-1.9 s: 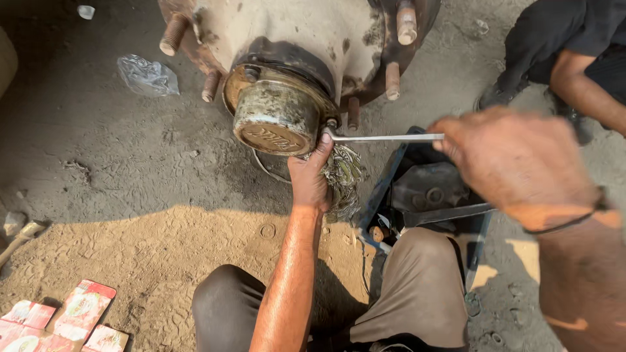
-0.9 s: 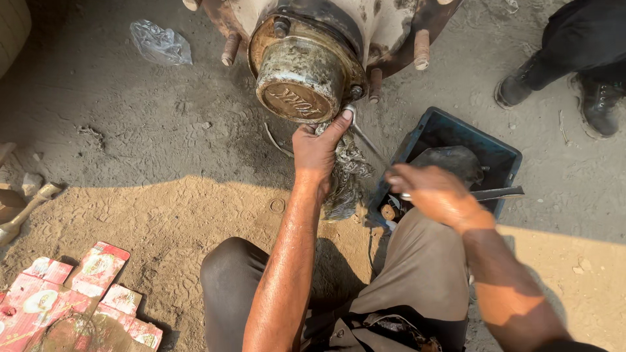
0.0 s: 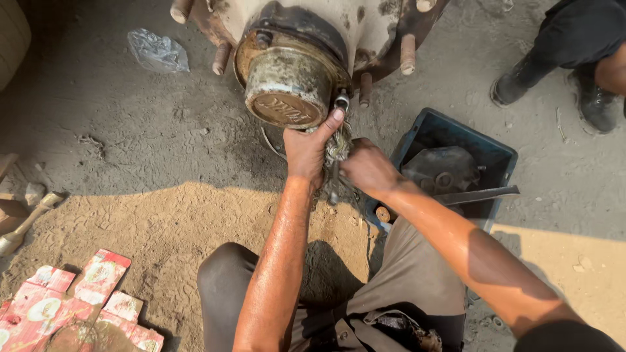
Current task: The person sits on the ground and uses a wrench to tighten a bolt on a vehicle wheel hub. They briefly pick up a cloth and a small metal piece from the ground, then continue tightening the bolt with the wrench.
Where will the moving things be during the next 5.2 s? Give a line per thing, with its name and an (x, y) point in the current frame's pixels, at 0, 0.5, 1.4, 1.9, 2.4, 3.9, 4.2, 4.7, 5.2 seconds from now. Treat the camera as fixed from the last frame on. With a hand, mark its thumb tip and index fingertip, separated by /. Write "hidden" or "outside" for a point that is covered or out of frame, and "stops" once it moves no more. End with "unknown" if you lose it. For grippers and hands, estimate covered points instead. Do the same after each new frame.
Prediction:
silver ring wrench: (336, 161) (396, 140) (348, 160) (388, 96) (417, 143) (302, 69) (412, 129) (411, 131) (409, 135)
dirty patterned cloth: (338, 145) (350, 166) (339, 156) (354, 143) (355, 152) hidden (354, 153) stops
dark steel bolt: (340, 106) (344, 107) (314, 118) (336, 107) (355, 124) hidden (347, 116) stops
left hand: (341, 113)/(325, 96) (342, 114)/(327, 98) (328, 116)/(311, 99) (340, 118)/(327, 100) (357, 126)/(348, 114) (352, 126)/(347, 125) (351, 124)/(340, 111) (346, 123)/(333, 109) (345, 121)/(334, 103)
right hand: (351, 169)/(350, 171) (401, 156)/(400, 137) (368, 179)/(368, 179) (404, 93)/(404, 85) (506, 136)/(461, 137) (353, 82)/(344, 83) (468, 118)/(432, 125) (457, 117)/(421, 123) (458, 122)/(424, 127)

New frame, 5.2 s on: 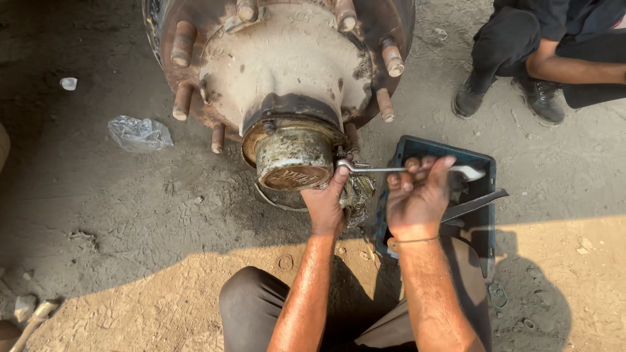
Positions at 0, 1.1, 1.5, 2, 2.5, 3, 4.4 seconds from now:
silver ring wrench: (406, 170) (378, 132) (416, 148) (366, 135) (314, 133) (331, 156) (374, 127)
dirty patterned cloth: (357, 196) (353, 207) (357, 190) (349, 215) hidden hidden (356, 206)
left hand: (342, 167)/(327, 152) (344, 168)/(327, 157) (342, 166)/(326, 152) (337, 165)/(321, 155) (351, 168)/(342, 163) (337, 165)/(329, 153) (341, 166)/(322, 151)
right hand: (446, 151)/(418, 161) (431, 151)/(406, 161) (419, 157)/(397, 163) (367, 151)/(360, 153) (342, 145)/(335, 144) (438, 149)/(410, 158) (435, 140)/(409, 149)

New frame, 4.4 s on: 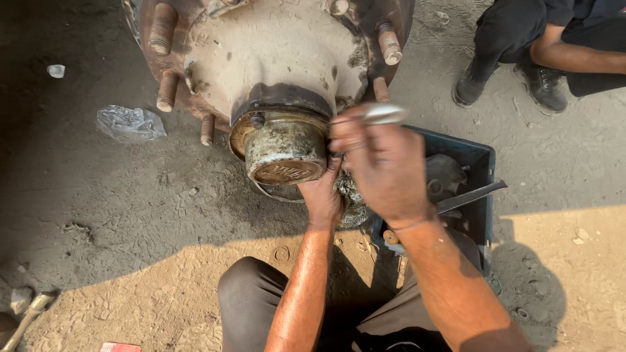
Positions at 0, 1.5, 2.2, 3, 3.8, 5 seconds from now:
silver ring wrench: (370, 117) hidden (376, 167) (385, 102) (386, 137) hidden
dirty patterned cloth: (351, 198) hidden (351, 190) (349, 191) (322, 184) hidden
left hand: (336, 158)/(316, 142) (333, 153)/(324, 144) (338, 154)/(324, 138) (336, 155)/(317, 137) (317, 154)/(304, 137) (364, 146)/(357, 129)
right hand: (432, 132)/(405, 140) (405, 137)/(386, 140) (417, 141)/(401, 148) (379, 138)/(362, 140) (379, 140)/(356, 147) unknown

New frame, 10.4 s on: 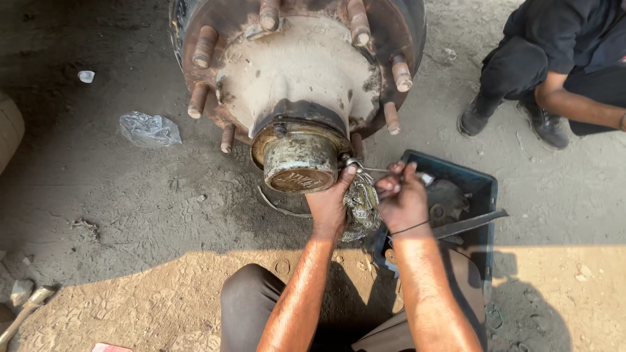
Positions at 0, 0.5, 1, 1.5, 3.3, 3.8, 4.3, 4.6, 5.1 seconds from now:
silver ring wrench: (386, 171) (353, 123) (415, 143) (413, 134) hidden hidden hidden (411, 128) (379, 175)
dirty patterned cloth: (361, 202) (360, 211) (364, 196) (363, 199) (373, 182) (368, 186) (364, 189) (364, 199) (361, 202)
left hand: (350, 173)/(329, 157) (344, 177)/(330, 163) (345, 169)/(320, 157) (345, 170)/(319, 159) (364, 161)/(351, 153) unknown
right hand: (439, 146)/(412, 154) (333, 140)/(333, 139) (418, 138)/(395, 144) (405, 150)/(387, 159) (407, 123)/(386, 138) unknown

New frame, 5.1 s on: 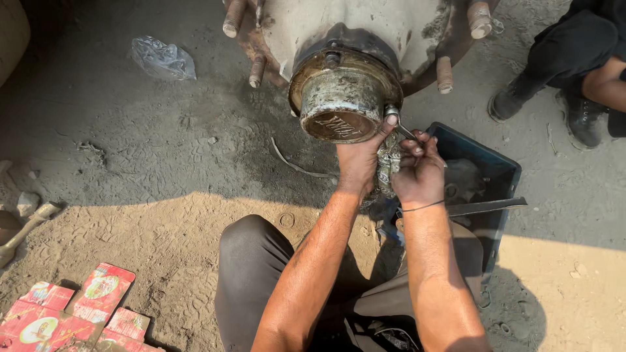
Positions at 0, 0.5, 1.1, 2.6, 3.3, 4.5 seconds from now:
silver ring wrench: (415, 139) (417, 142) (449, 137) (443, 146) (483, 95) (466, 132)
dark steel bolt: (391, 112) (392, 119) (385, 117) (382, 123) (389, 112) (387, 115)
left hand: (393, 126)/(373, 111) (388, 130)/(365, 110) (382, 127)/(359, 109) (381, 132)/(358, 112) (384, 126)/(366, 110) (383, 124)/(361, 108)
right hand: (478, 122)/(451, 126) (471, 119)/(445, 126) (486, 118)/(457, 125) (486, 131)/(459, 133) (484, 101)/(456, 103) (516, 137)/(491, 132)

